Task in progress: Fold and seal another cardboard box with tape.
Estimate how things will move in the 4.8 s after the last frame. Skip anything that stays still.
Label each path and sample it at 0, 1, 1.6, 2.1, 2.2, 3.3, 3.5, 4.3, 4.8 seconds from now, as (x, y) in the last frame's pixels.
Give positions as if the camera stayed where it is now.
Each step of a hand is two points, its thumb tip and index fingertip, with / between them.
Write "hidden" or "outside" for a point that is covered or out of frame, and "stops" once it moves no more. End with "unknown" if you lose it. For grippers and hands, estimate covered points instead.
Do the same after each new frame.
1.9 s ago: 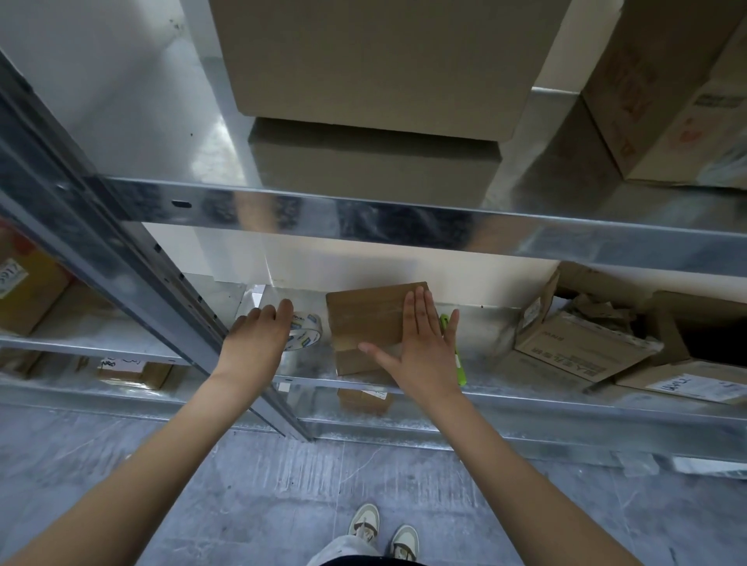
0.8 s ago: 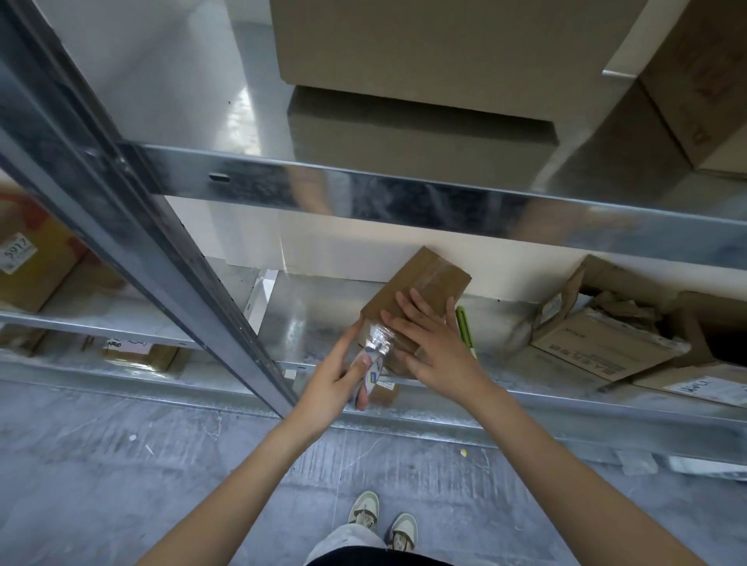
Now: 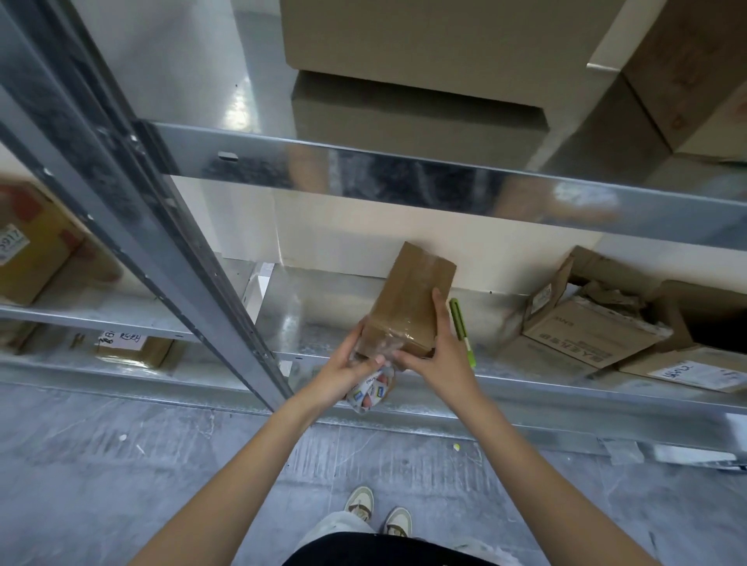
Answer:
small plain brown cardboard box with shipping label: (407, 303) (395, 320) (396, 311) (387, 308) (385, 307) (377, 297) stops
roll of clear tape: (371, 389) (393, 308) (370, 287) (332, 303) (334, 303) (344, 362) (354, 371) (349, 378) (345, 375)
green utility knife: (461, 331) (461, 331) (461, 331) (461, 331) (461, 331) (461, 331) (461, 331) (464, 320) (436, 348)
left hand: (387, 355)/(369, 315) (436, 269)/(425, 268) (386, 242)/(363, 276) (328, 275)/(317, 292) (326, 279)/(335, 259) (335, 353)/(353, 299) (353, 360)/(358, 298) stops
right hand: (389, 356)/(435, 287) (429, 301)/(435, 261) (428, 293)/(431, 258) (420, 285)/(419, 252) (419, 284)/(417, 252) (371, 332)/(349, 283) (378, 328)/(355, 280) (470, 339)/(474, 336) (444, 359)/(460, 384)

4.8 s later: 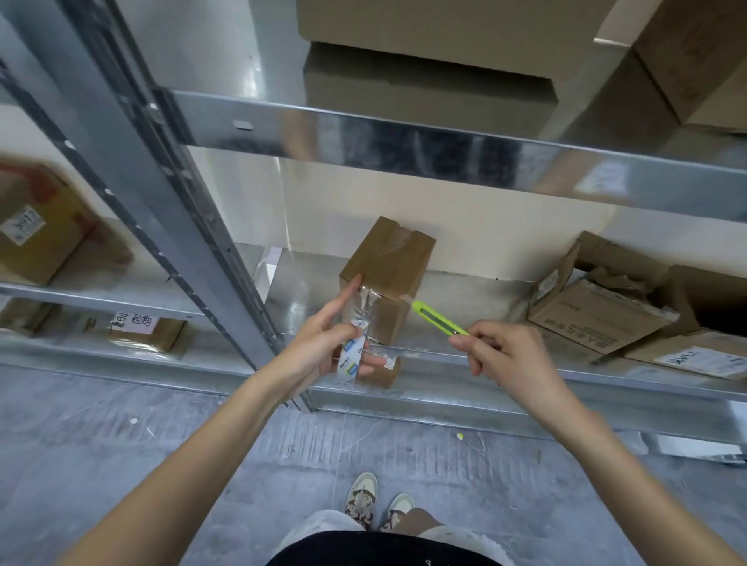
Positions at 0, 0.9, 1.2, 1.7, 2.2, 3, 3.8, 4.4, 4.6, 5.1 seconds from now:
small plain brown cardboard box with shipping label: (386, 274) (386, 274) (386, 274) (386, 274) (386, 274) (390, 322) (381, 305) (389, 301) (387, 294) (394, 297)
roll of clear tape: (351, 352) (339, 358) (334, 364) (301, 331) (306, 283) stops
green utility knife: (441, 321) (380, 302) (412, 321) (488, 321) (462, 303) hidden hidden (494, 285) stops
left hand: (361, 335)/(368, 278) (359, 331)/(368, 277) (359, 337)/(367, 275) (307, 311)/(279, 267) (316, 297)/(320, 290) (373, 291)/(373, 268) (383, 250)/(388, 268) (384, 250)/(392, 272) (353, 250)/(389, 275) (383, 261)/(385, 246)
right hand: (449, 337)/(465, 360) (384, 291)/(406, 298) (414, 311)/(430, 310) (499, 338)/(497, 340) (473, 337)/(476, 321) (404, 335)/(420, 271) (388, 287)/(403, 237) (369, 372)/(362, 314) (383, 347)/(395, 277) (412, 260)/(410, 231)

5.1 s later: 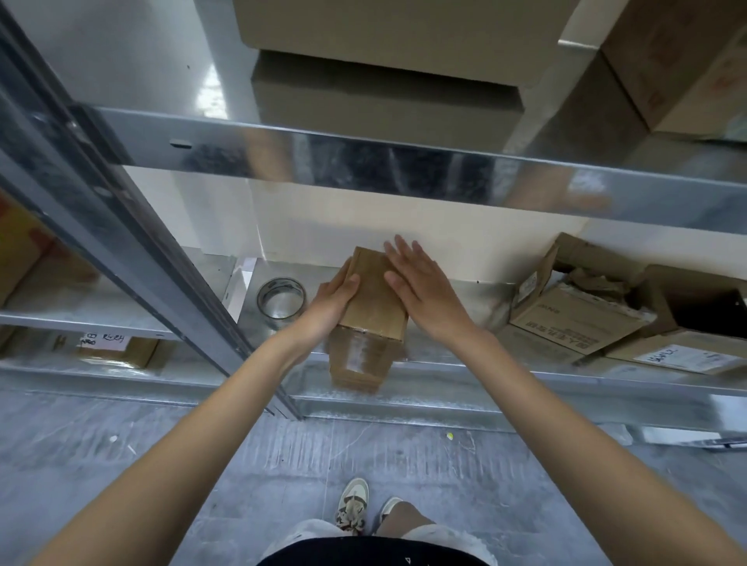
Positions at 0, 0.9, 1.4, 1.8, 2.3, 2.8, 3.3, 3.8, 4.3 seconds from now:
small plain brown cardboard box with shipping label: (371, 309) (375, 317) (378, 302) (386, 290) (380, 299) (380, 302) (376, 300) (387, 297) (373, 317)
left hand: (358, 272)/(361, 255) (366, 263)/(374, 253) (366, 254)/(377, 264) (369, 251)/(385, 268) (366, 247)/(382, 273) (372, 257)/(385, 269) (369, 252)/(386, 270) (351, 250)/(385, 281) (367, 282)/(376, 283)
right hand: (388, 270)/(386, 240) (385, 271)/(389, 247) (406, 259)/(401, 238) (366, 351)/(352, 324) (379, 361)/(391, 279) (408, 271)/(407, 271) (378, 306)/(381, 264) (380, 327)/(387, 270) (400, 272)/(397, 276)

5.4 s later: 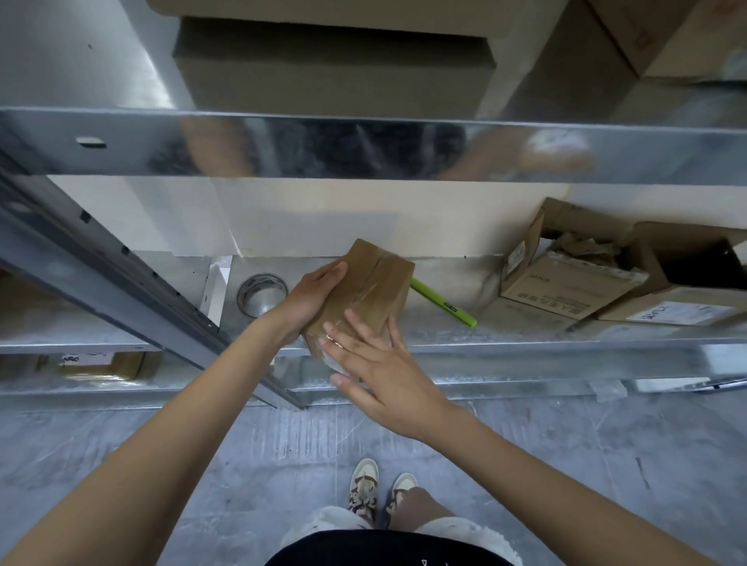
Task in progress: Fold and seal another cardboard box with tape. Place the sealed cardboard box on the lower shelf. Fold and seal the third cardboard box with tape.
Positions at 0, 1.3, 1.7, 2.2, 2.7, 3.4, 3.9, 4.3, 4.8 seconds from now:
small plain brown cardboard box with shipping label: (362, 301) (432, 392) (417, 350) (427, 363) stops
green utility knife: (444, 302) (444, 302) (444, 302) (444, 302) (444, 302) (432, 303) (381, 299) (378, 286) (381, 276)
small printed cardboard box with paper filling: (570, 263) (570, 263) (570, 263) (570, 263) (570, 263) (574, 267) (544, 270) (485, 278) (494, 271)
left hand: (346, 263)/(357, 269) (413, 371)/(409, 357) (398, 341)/(393, 326) (396, 377)/(401, 373) (466, 367)/(482, 357) (457, 327)/(446, 330) (390, 332)/(390, 306) (379, 324)/(386, 322) (385, 292)/(381, 292)
right hand: (332, 371)/(322, 330) (457, 388)/(449, 375) (439, 339)/(432, 333) (468, 379)/(480, 372) (580, 372)/(594, 358) (615, 284)/(628, 255) (581, 298)/(589, 295) (518, 298)/(520, 284) (503, 291)/(519, 257)

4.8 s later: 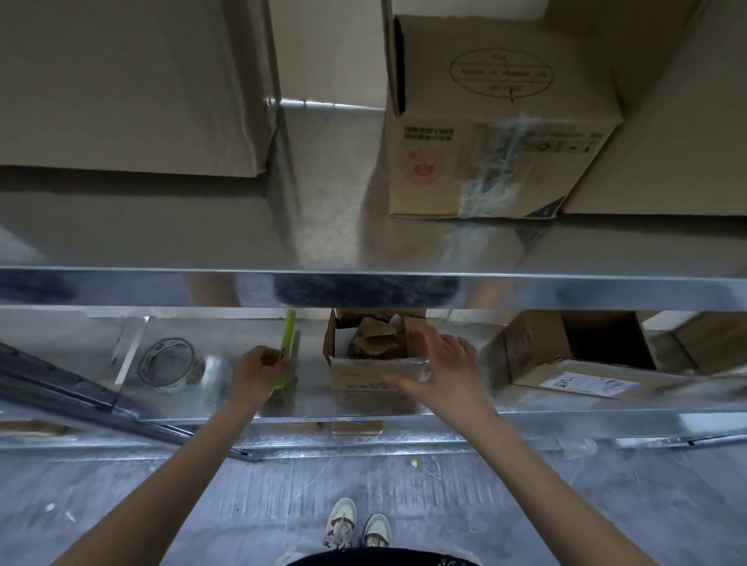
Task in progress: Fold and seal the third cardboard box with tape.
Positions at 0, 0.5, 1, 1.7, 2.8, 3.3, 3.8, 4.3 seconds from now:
green utility knife: (286, 344) (363, 346) (469, 328) (451, 345) hidden (441, 345) stops
small printed cardboard box with paper filling: (376, 350) (381, 356) (381, 356) (381, 356) (380, 361) (372, 369) stops
left hand: (289, 361)/(285, 360) (372, 323)/(370, 322) (345, 356)/(318, 309) (348, 375)/(324, 314) (356, 355)/(328, 309) (355, 355)/(359, 329) (357, 351)/(353, 323) (245, 346)/(235, 326)
right hand: (382, 372)/(410, 333) (375, 303)/(371, 309) (472, 319)/(466, 328) (447, 344)/(450, 321) (395, 355)/(426, 294) (398, 357)/(387, 337) (395, 350)/(384, 334) (377, 374)/(397, 369)

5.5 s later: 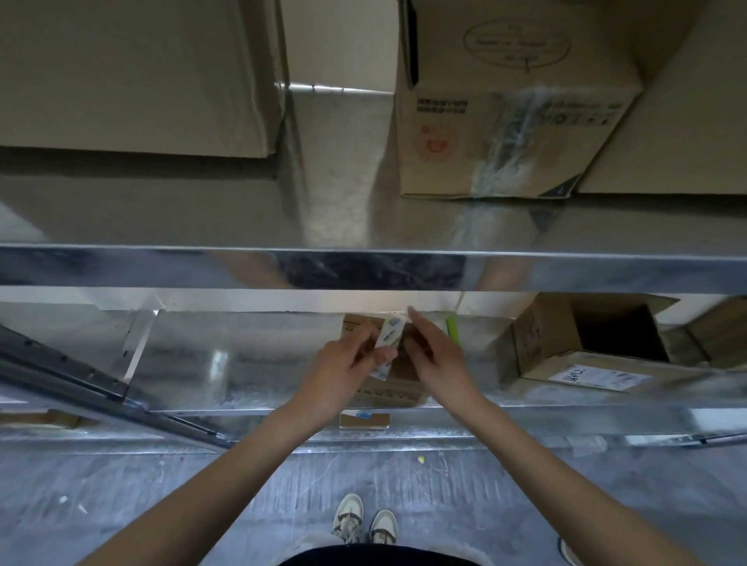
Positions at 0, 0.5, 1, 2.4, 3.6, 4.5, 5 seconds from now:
roll of clear tape: (388, 345) (387, 344) (391, 346) (394, 350) (403, 352) (412, 339) (419, 348)
left hand: (392, 345)/(383, 344) (407, 353)/(393, 317) (403, 366)/(391, 309) (411, 359)/(399, 308) (417, 363)/(410, 314) (439, 368)/(396, 292) (434, 365)/(393, 313)
right hand: (408, 336)/(403, 306) (381, 320)/(378, 298) (403, 314)/(395, 315) (404, 305)/(407, 303) (423, 303)/(430, 294) (419, 325)/(416, 319) (415, 342)/(417, 326)

